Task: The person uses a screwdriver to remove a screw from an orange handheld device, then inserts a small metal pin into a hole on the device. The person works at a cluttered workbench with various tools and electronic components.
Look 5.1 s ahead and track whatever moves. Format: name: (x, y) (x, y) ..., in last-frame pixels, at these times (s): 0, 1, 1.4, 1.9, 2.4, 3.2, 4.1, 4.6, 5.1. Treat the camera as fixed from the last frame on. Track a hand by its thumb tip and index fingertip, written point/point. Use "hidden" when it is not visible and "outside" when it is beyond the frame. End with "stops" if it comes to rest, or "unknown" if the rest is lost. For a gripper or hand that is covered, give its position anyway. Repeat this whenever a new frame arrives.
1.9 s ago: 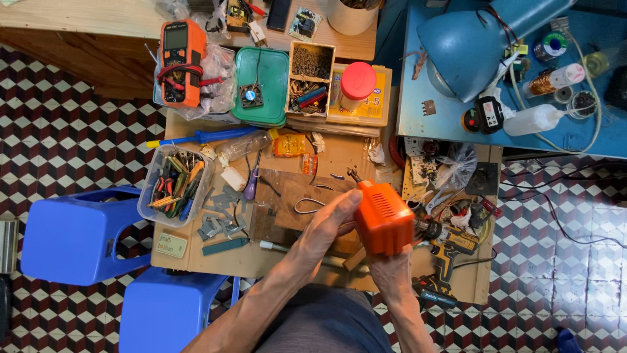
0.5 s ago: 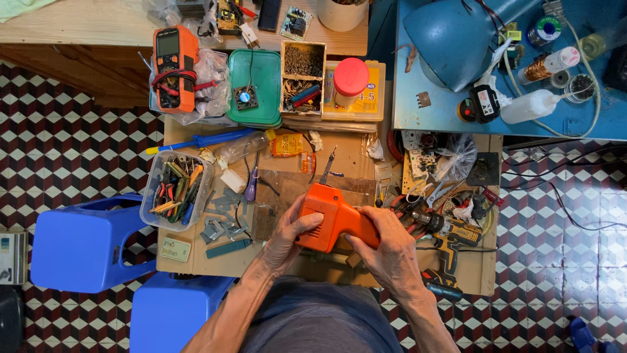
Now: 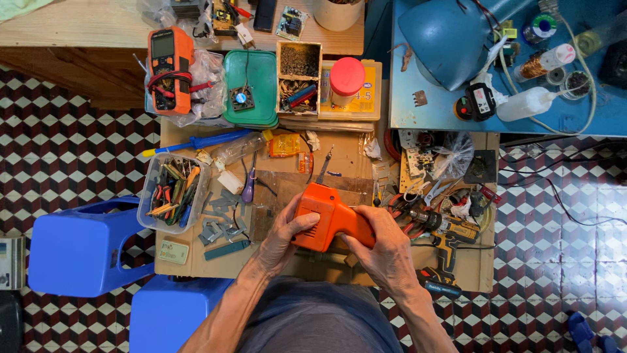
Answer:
orange soldering gun: (326, 218) (329, 229) (318, 232) (359, 263) (373, 236) (382, 221) (386, 217) (385, 209) (388, 197)
metal loop-handled screwdriver: (311, 200) (311, 200) (311, 200) (311, 200) (313, 203) (321, 200) (319, 202) (328, 204) (321, 202)
left hand: (312, 217)/(318, 195) (309, 225)/(319, 208) (278, 214)/(310, 207) (321, 258)/(339, 245) (307, 211)/(308, 201) (312, 208)/(311, 203) (313, 209)/(311, 204) (322, 206)/(322, 197) (356, 201)/(356, 191)
right hand: (344, 239)/(358, 210) (348, 248)/(362, 215) (337, 249)/(352, 213) (363, 280)/(383, 257) (369, 258)/(391, 248) (381, 241)/(404, 230) (385, 236)/(407, 230) (389, 230)/(410, 216) (395, 221)/(412, 206)

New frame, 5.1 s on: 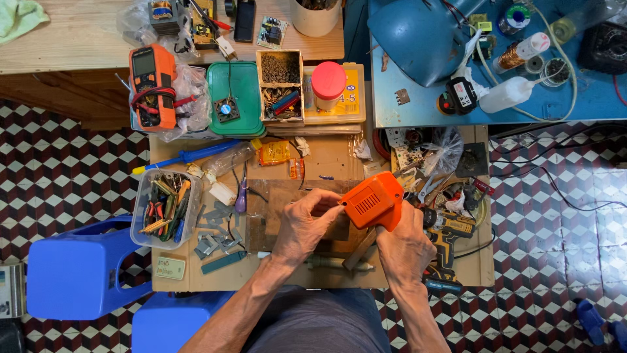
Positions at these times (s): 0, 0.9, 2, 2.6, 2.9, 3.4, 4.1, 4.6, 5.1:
orange soldering gun: (374, 201) (379, 205) (367, 222) (349, 232) (340, 239) (330, 244) (349, 201) (358, 151) (359, 155)
left hand: (341, 208)/(340, 199) (346, 221)/(340, 193) (313, 205)/(337, 206) (329, 194)/(349, 195) (321, 201)/(343, 202) (319, 207)/(342, 197) (343, 181)/(348, 172) (357, 133)/(355, 121) (360, 137)/(357, 125)
right hand: (383, 224)/(398, 208) (387, 225)/(404, 209) (375, 242)/(394, 221) (344, 268)/(369, 233) (335, 272)/(359, 240) (343, 272)/(357, 247) (373, 233)/(377, 193) (374, 188)/(389, 136) (372, 193)/(387, 140)

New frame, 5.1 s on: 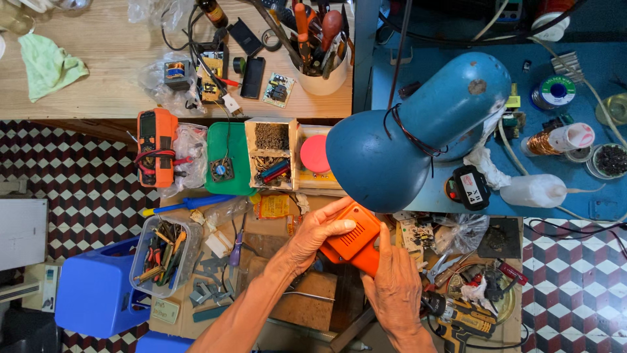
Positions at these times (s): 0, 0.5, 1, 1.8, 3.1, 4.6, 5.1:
orange soldering gun: (353, 237) (351, 246) (348, 262) (269, 350) (313, 295) (303, 303) (306, 300)
metal loop-handled screwdriver: (303, 293) (303, 293) (299, 294) (292, 295) (347, 293) (324, 279) (342, 267)
left hand: (350, 224)/(357, 198) (350, 229)/(356, 207) (350, 247)/(353, 224) (259, 332)/(270, 297) (315, 278)/(320, 252) (307, 282)/(321, 252) (305, 285)/(318, 252)
right hand: (366, 278)/(387, 225) (365, 288)/(388, 233) (360, 308)/(384, 252) (306, 307)/(304, 296) (325, 291)/(327, 290) (307, 283)/(303, 274) (318, 275)/(318, 260)

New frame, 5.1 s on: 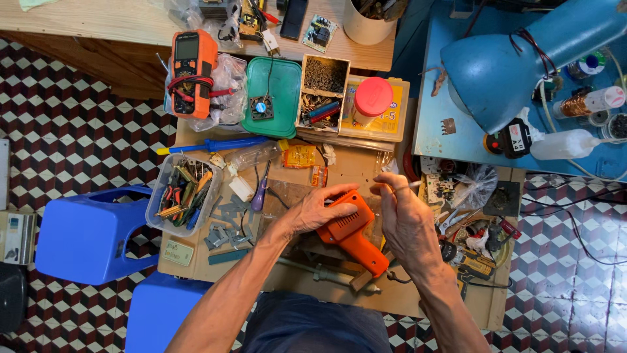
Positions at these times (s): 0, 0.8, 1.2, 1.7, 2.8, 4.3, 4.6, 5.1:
orange soldering gun: (349, 227) (343, 231) (344, 230) (348, 230) (345, 230) (344, 223) (338, 231) (352, 247)
metal loop-handled screwdriver: (404, 186) (381, 214) (374, 235) (377, 195) (378, 219) (383, 213) stops
left hand: (355, 210)/(358, 186) (351, 215)/(359, 191) (347, 213)/(358, 189) (354, 215)/(358, 192) (353, 217)/(355, 193) (356, 203)/(349, 187) (346, 205)/(345, 195) (308, 213)/(318, 203)
right hand: (384, 191)/(383, 178) (361, 210)/(359, 189) (361, 221)/(350, 206) (358, 198)/(357, 186) (361, 216)/(359, 200) (371, 253)/(383, 225) (362, 266)/(368, 238) (352, 290)/(364, 267)

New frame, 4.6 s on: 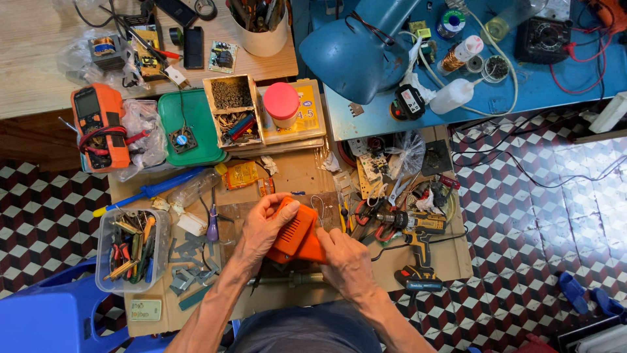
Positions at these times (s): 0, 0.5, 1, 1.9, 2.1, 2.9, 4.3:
orange soldering gun: (296, 235) (307, 248) (298, 241) (286, 252) (295, 247) stops
bunch of pliers and hand tools: (130, 249) (130, 249) (130, 249) (130, 249) (130, 249) (130, 249) (149, 242)
left hand: (290, 207)/(291, 200) (261, 226)/(270, 215) (239, 236)/(246, 219) (235, 230)/(243, 224) (251, 198)/(256, 195) (281, 173)/(284, 171) (147, 257)/(141, 259)
right hand: (325, 260)/(320, 231) (319, 285)/(324, 259) (320, 267)/(319, 247) (314, 278)/(332, 241) (325, 268)/(349, 235) (383, 237)/(396, 214) (330, 247)/(328, 235)

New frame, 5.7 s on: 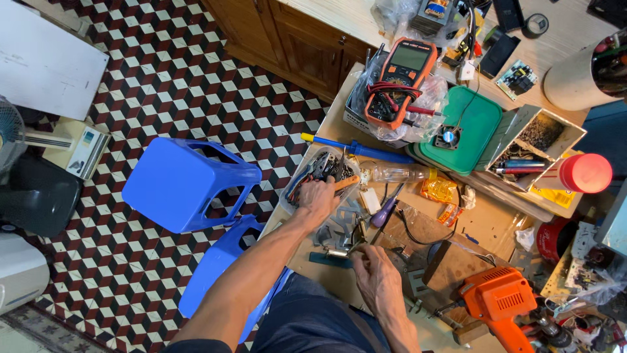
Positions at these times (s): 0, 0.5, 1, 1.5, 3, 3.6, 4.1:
bunch of pliers and hand tools: (317, 176) (320, 172) (328, 178) (332, 181) (332, 187) (328, 187) (334, 189)
left hand: (338, 198)/(328, 184) (328, 188)/(322, 181) (332, 189)/(314, 149) (336, 197)/(318, 148) (307, 207)/(304, 195) (321, 220)/(322, 209) (321, 204)/(303, 192)
right hand: (356, 257)/(359, 252) (331, 230)/(334, 215) (327, 209)/(331, 194) (319, 228)/(321, 206) (339, 216)/(336, 200) (332, 199)/(338, 205) (337, 205)/(348, 215)

